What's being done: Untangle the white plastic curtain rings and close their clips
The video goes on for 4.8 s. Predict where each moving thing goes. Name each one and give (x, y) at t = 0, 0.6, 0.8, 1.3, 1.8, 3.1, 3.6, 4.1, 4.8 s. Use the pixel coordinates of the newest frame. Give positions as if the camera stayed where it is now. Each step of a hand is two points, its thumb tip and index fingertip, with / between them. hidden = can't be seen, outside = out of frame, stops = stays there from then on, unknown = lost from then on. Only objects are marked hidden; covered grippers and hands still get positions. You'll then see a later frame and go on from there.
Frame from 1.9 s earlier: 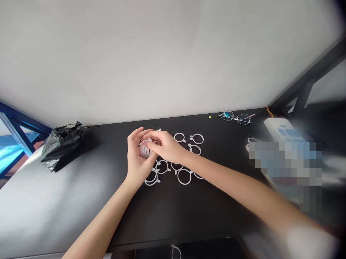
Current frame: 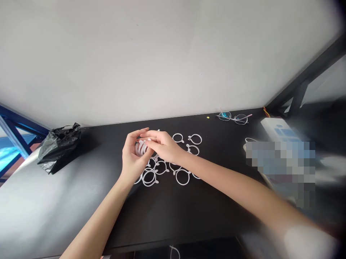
bunch of white plastic curtain rings: (141, 147) (146, 146) (147, 146) (150, 148) (151, 148) (151, 149) (152, 150) (153, 150) (155, 151)
left hand: (154, 145)/(147, 132) (153, 151)/(151, 135) (153, 152)/(152, 136) (153, 154)/(157, 138) (154, 154)/(159, 139) (155, 155)/(160, 142) (156, 157)/(159, 140) (158, 157)/(161, 140) (158, 159)/(164, 140)
right hand: (145, 141)/(136, 136) (138, 153)/(139, 153) (138, 155)/(141, 153) (142, 156)/(144, 155) (142, 156)/(146, 155) (146, 157)/(148, 154) (144, 158)/(147, 157) (146, 161)/(150, 157) (151, 162)/(151, 156)

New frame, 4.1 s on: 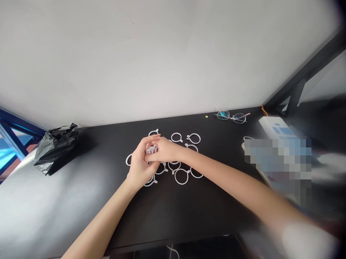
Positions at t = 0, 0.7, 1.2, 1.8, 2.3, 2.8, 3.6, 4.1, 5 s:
bunch of white plastic curtain rings: (152, 150) (154, 151) hidden hidden hidden (151, 149) (136, 148) (132, 150) (137, 148)
left hand: (157, 157)/(159, 140) (157, 159)/(163, 140) (156, 161)/(166, 142) (152, 161)/(165, 144) (151, 159)/(166, 143) (150, 151)/(151, 139) (146, 145)/(149, 135) (143, 143)/(152, 133) (149, 145)/(150, 146)
right hand: (145, 161)/(148, 157) (150, 162)/(150, 156) (154, 162)/(155, 160) (153, 159)/(154, 160) (152, 154)/(155, 155) (144, 154)/(149, 152) (131, 160)/(143, 152) (134, 166)/(139, 156) (133, 149)/(139, 154)

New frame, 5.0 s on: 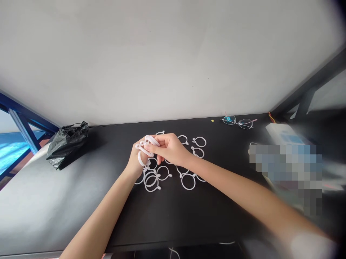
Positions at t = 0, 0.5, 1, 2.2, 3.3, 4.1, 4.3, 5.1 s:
bunch of white plastic curtain rings: (147, 147) (144, 145) (145, 143) (145, 153) (150, 151) (168, 158) (169, 162) (172, 160)
left hand: (157, 145)/(158, 146) (155, 147)/(151, 145) (149, 132)/(155, 139) (153, 138)/(155, 163) (160, 148)/(159, 147) (172, 165)/(173, 159) (176, 166)/(179, 162) (174, 164)/(178, 161)
right hand: (144, 148)/(149, 153) (144, 152)/(149, 145) (149, 140)/(153, 138) (141, 161)/(146, 162) (149, 175)/(150, 162) (166, 172)/(167, 164) (165, 175)/(167, 166) (167, 170)/(171, 173)

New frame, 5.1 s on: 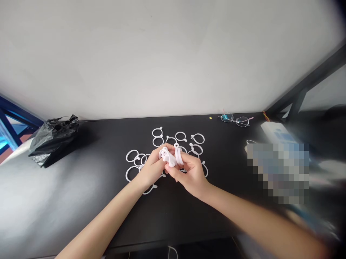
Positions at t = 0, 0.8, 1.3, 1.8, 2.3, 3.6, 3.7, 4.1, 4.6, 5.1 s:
left hand: (173, 161)/(177, 157) (169, 159)/(168, 167) (170, 161)/(173, 165) (172, 165)/(182, 164) (169, 162)/(177, 164) (162, 166)/(170, 166) (161, 166)/(169, 166) stops
right hand: (166, 167)/(170, 171) (168, 161)/(170, 166) (165, 173)/(173, 170) (164, 175)/(168, 168) (165, 171)/(170, 170) (162, 172)/(170, 174) stops

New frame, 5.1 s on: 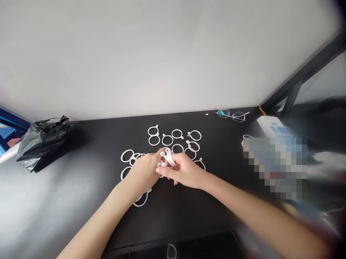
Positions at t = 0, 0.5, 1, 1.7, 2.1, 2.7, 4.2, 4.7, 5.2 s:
left hand: (157, 166)/(163, 165) (162, 160)/(167, 162) (163, 160)/(167, 160) (174, 159)/(178, 160) (170, 157)/(162, 170) (168, 158)/(169, 163) (165, 153)/(169, 155) (161, 152)/(162, 151) (162, 151)/(167, 145)
right hand: (157, 173)/(164, 173) (157, 167)/(161, 173) (158, 167)/(163, 173) (165, 160)/(172, 173) (171, 155)/(159, 171) (176, 141)/(169, 164) (164, 160)/(167, 172) (168, 149)/(172, 162) (154, 186)/(155, 174)

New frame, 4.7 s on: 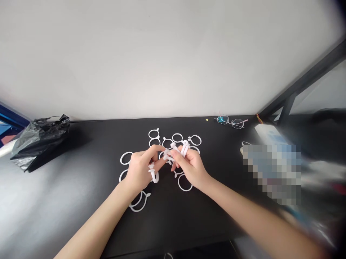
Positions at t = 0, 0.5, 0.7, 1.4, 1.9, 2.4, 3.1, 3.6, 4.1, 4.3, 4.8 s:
bunch of white plastic curtain rings: (169, 157) (165, 164) (164, 169) (172, 159) (171, 162) (171, 164) (168, 161) (166, 159) (164, 164) (162, 164) (131, 154)
left hand: (163, 155)/(164, 154) (164, 154)/(170, 149) (170, 155)/(176, 149) (167, 158)/(171, 160) (165, 159)/(165, 168) (177, 160)/(185, 150) (175, 159)/(178, 156) (169, 158)/(173, 158) (172, 160)/(169, 166) (172, 157)/(166, 166) (129, 152)/(136, 150)
right hand: (171, 153)/(174, 166) (156, 189)/(157, 177) (153, 189)/(155, 184) (161, 173)/(167, 180) (172, 167)/(173, 191) (176, 159)/(176, 188) (171, 159)/(165, 178) (172, 157)/(167, 174) (173, 164)/(170, 180) (174, 162)/(167, 174) (190, 141)/(183, 142)

